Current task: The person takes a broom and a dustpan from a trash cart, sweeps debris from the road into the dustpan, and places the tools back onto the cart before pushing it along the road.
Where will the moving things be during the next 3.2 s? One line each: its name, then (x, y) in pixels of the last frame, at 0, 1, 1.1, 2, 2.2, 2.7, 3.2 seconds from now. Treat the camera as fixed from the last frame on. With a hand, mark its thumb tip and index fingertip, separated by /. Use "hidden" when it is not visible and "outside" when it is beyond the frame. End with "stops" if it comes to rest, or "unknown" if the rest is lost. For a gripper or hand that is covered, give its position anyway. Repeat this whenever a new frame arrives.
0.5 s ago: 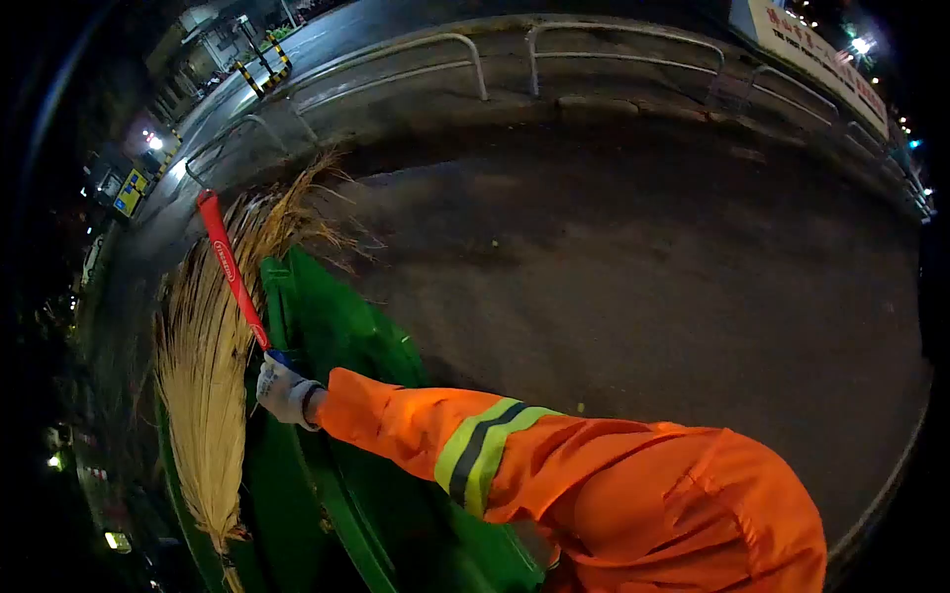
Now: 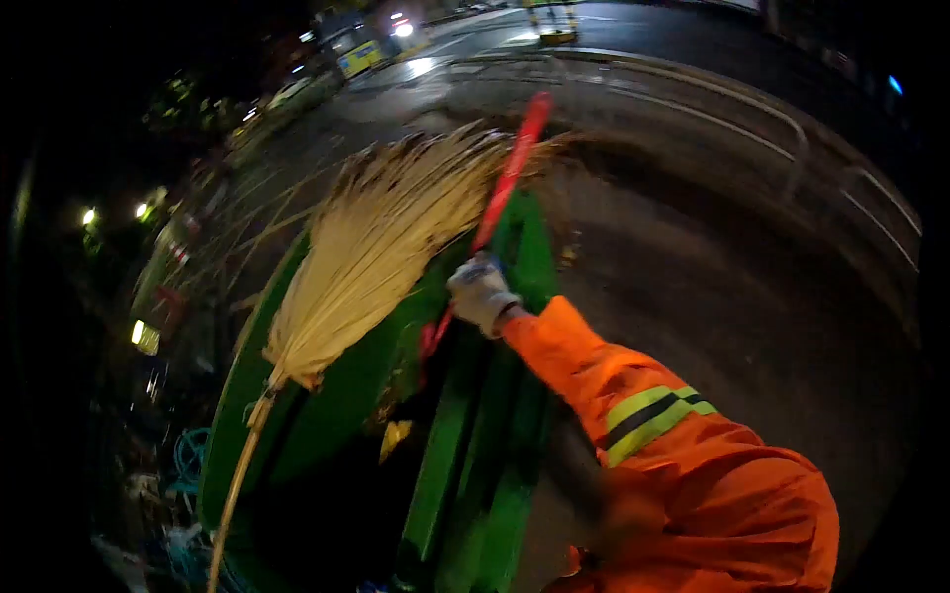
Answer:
green trash cart: (371, 437) (330, 450) (336, 454) (320, 389) (328, 369) (344, 340) (339, 312)
red-handled dustpan: (494, 212) (450, 285) (454, 285) (461, 230) (459, 216) (457, 201) (452, 188)
left hand: (372, 592)/outside (368, 512)/(347, 512) (370, 515)/(350, 514) (329, 479)/(315, 475) (322, 464)/(311, 466) (343, 441)/(332, 456) (329, 409)/(316, 416)
right hand: (475, 305)/(474, 300) (458, 261)/(458, 251) (459, 263)/(457, 252) (434, 277)/(437, 269) (428, 271)/(430, 261) (429, 254)/(431, 250) (423, 235)/(425, 232)

